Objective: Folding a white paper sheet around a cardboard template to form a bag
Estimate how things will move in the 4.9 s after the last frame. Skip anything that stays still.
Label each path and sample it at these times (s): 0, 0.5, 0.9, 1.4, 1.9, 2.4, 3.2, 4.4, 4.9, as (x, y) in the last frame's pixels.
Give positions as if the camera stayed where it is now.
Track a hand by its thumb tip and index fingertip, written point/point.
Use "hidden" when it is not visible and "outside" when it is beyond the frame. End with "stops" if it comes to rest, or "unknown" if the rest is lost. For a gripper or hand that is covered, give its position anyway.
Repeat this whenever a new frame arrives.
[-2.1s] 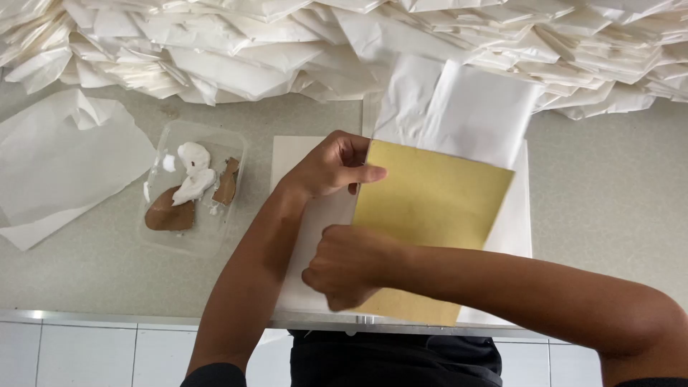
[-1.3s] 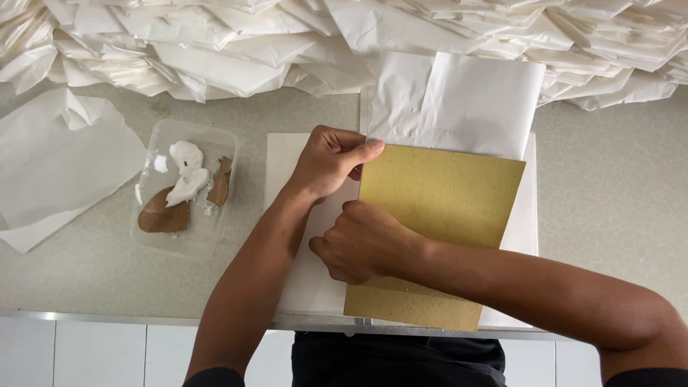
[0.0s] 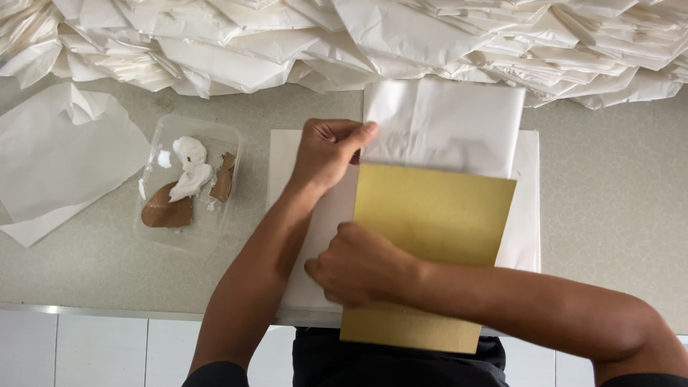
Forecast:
yellow cardboard template: (424, 256) (415, 272) (410, 260) (414, 260) (414, 260) (414, 260) (414, 260) (399, 272) (404, 292)
folded white paper sheet: (442, 129) (421, 146) (409, 137) (415, 143) (415, 143) (415, 143) (406, 146) (399, 153) (402, 174)
left hand: (375, 126)/(373, 137) (351, 110)/(352, 113) (335, 98)/(335, 108) (374, 120)/(374, 116) (448, 205)/(449, 177) (445, 207)/(465, 186) (452, 212)/(452, 191) (361, 230)/(355, 232) (367, 250)/(362, 255)
right hand: (329, 280)/(340, 277) (326, 295)/(333, 300) (331, 285)/(338, 291) (343, 275)/(360, 261) (495, 138)/(490, 159) (525, 126)/(489, 147) (458, 179)/(468, 172) (454, 186)/(443, 186) (471, 163)/(463, 173)

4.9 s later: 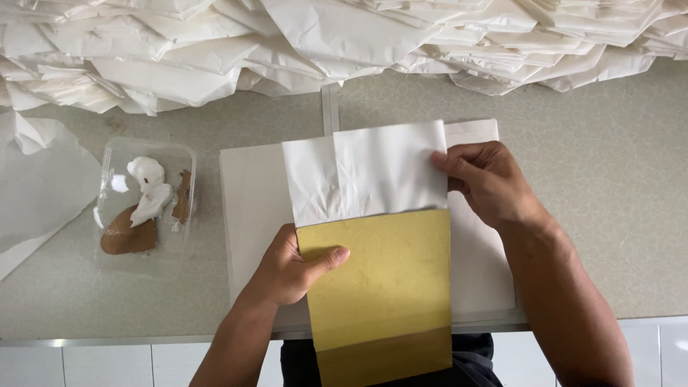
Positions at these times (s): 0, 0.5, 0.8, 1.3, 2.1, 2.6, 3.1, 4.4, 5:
yellow cardboard template: (377, 297) (376, 288) (370, 271) (386, 291) (390, 265) (395, 263) stops
folded white paper sheet: (368, 174) (368, 164) (351, 145) (382, 170) (372, 146) (383, 143) stops
left hand: (338, 256)/(333, 261) (337, 247)/(334, 248) (328, 236)/(320, 236) (347, 250)/(339, 254) (342, 200)/(311, 162) (349, 171)/(328, 127) (347, 158)/(344, 140) (352, 158)/(342, 125) (349, 157)/(334, 120)
right hand: (438, 157)/(431, 168) (509, 104)/(489, 94) (439, 160)/(430, 166) (461, 137)/(457, 145) (437, 140)/(451, 117) (439, 124)/(460, 106) (370, 122)/(352, 108) (364, 109)/(364, 111) (362, 112)/(364, 101)

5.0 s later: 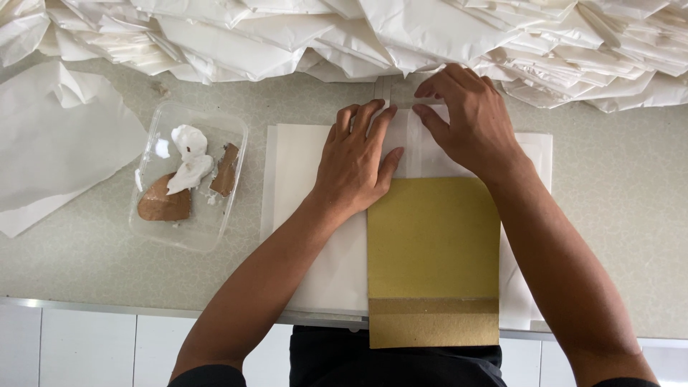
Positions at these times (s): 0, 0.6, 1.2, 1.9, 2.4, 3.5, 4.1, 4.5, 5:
left hand: (399, 151)/(392, 112) (398, 147)/(392, 102) (441, 272)/(436, 240) (439, 275)/(437, 242) (439, 275)/(432, 242) (441, 274)/(430, 245) (440, 273)/(429, 244) (433, 219)/(424, 210) (400, 172)/(375, 164)
right hand: (418, 107)/(423, 97) (416, 108)/(416, 108) (412, 109)/(416, 113) (394, 105)/(418, 83) (382, 136)/(414, 132) (406, 179)/(450, 169) (424, 189)/(452, 177) (451, 173)/(449, 152) (441, 174)/(446, 139)

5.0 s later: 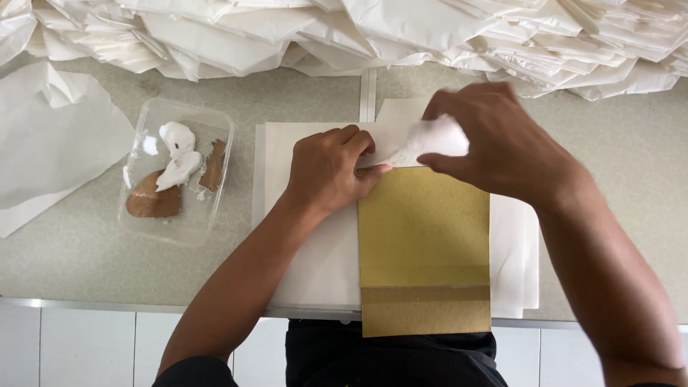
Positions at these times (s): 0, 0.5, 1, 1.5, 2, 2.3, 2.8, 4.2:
folded white paper sheet: (420, 135) (425, 133) (422, 134) (426, 132) stops
left hand: (385, 164)/(361, 156) (386, 162)/(363, 156) (382, 166)/(372, 134) (409, 148)/(398, 110) (421, 101)/(392, 119) (441, 95)/(398, 112) (390, 129)/(400, 116) (481, 126)/(424, 114)
right hand: (424, 163)/(428, 129) (458, 151)/(482, 139) (447, 157)/(462, 131) (440, 161)/(466, 114) (427, 170)/(473, 97) (428, 173)/(471, 100) (427, 175)/(468, 99) (426, 169)/(481, 92)

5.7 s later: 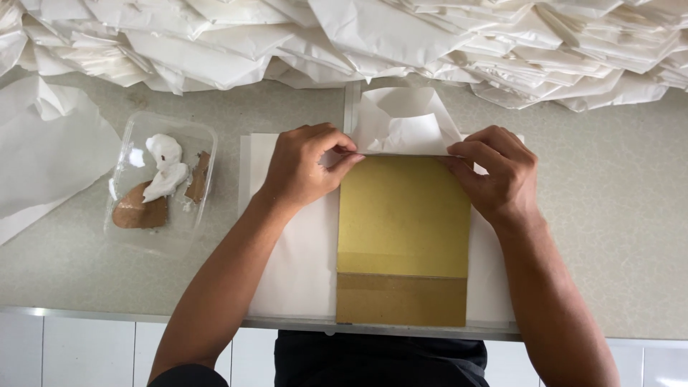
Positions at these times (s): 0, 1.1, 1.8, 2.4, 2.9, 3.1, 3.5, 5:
left hand: (358, 156)/(352, 152) (373, 166)/(368, 156) (370, 127)/(384, 126) (389, 147)/(379, 127) (383, 163)/(380, 154) (384, 160)/(385, 158) (418, 158)/(422, 127) (401, 173)/(378, 143)
right hand: (448, 149)/(452, 149) (448, 156)/(451, 161) (452, 158)/(453, 164) (446, 158)/(450, 164) (435, 161)/(444, 156) (437, 158)/(443, 154) (438, 157)/(441, 153) (454, 142)/(444, 152)

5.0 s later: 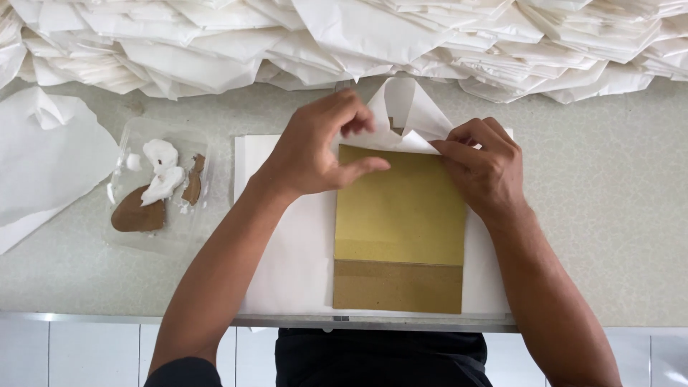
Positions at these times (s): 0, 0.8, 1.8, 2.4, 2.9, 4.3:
folded white paper sheet: (401, 119) (392, 119) (395, 132) (395, 132) (395, 127) (394, 135)
left hand: (390, 166)/(366, 137) (345, 146)/(343, 147) (372, 169)/(364, 166) (365, 159)/(362, 164) (366, 157)/(360, 163) (367, 160)/(358, 170)
right hand: (444, 136)/(434, 146) (438, 142)/(437, 139) (432, 158)/(440, 159) (433, 156)/(440, 161) (409, 173)/(439, 124) (383, 178)/(400, 176)

